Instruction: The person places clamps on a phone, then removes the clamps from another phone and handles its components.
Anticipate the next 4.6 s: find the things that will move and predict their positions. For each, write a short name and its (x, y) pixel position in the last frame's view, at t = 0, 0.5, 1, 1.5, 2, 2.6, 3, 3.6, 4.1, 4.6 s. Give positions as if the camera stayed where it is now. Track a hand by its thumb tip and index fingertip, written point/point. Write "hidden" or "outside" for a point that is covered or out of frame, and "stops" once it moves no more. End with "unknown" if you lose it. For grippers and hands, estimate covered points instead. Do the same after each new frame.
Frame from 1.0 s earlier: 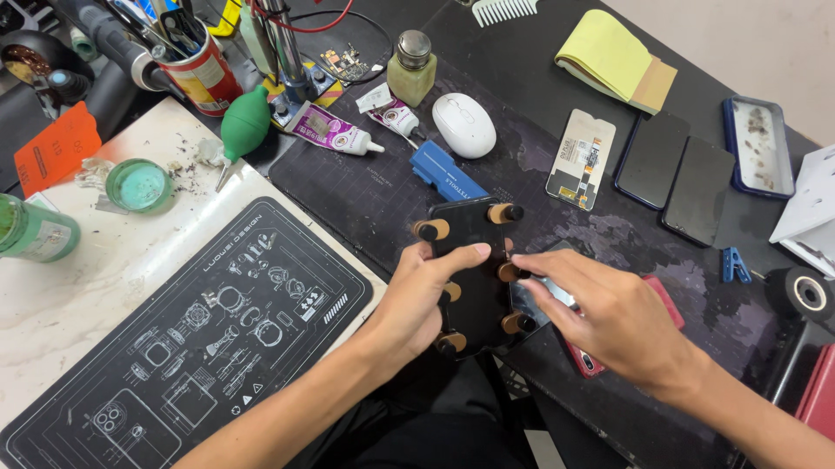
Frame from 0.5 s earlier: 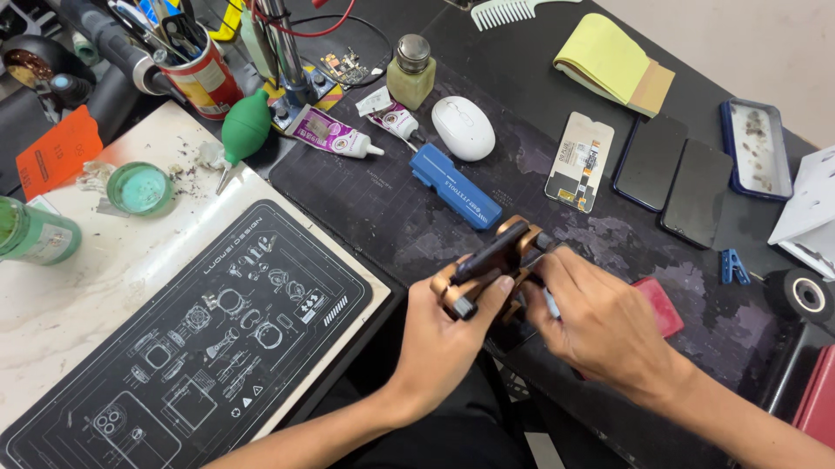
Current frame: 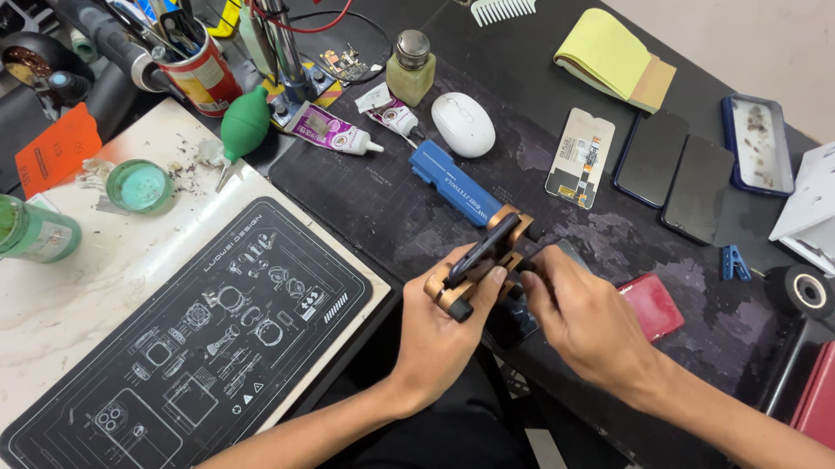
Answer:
black phone with clamps attached: (487, 264) (487, 273) (475, 269) (562, 197) (548, 151) (544, 157) stops
black smartphone: (526, 305) (526, 305) (526, 305) (526, 305) (526, 305) (544, 282) (541, 310) (603, 350) (642, 345) (632, 334)
red smartphone: (642, 311) (642, 311) (642, 311) (642, 311) (642, 311) (642, 311) (642, 311) (725, 326) (733, 338) (747, 204)
left hand: (503, 278)/(504, 251) (504, 288)/(505, 258) (496, 274)/(502, 255) (572, 242)/(580, 196) (536, 340)/(517, 256) (521, 292)/(509, 269) (494, 310)/(483, 292) (501, 327)/(500, 315) (522, 330)/(520, 323) (521, 327)/(515, 316)
right hand: (532, 284)/(544, 280) (526, 286)/(529, 275) (479, 357)/(513, 224) (557, 261)/(573, 160) (533, 187)/(571, 120) (548, 259)/(552, 187) (600, 314)/(591, 248) (661, 336)/(681, 314) (631, 363)/(643, 303) (686, 199)/(739, 169)

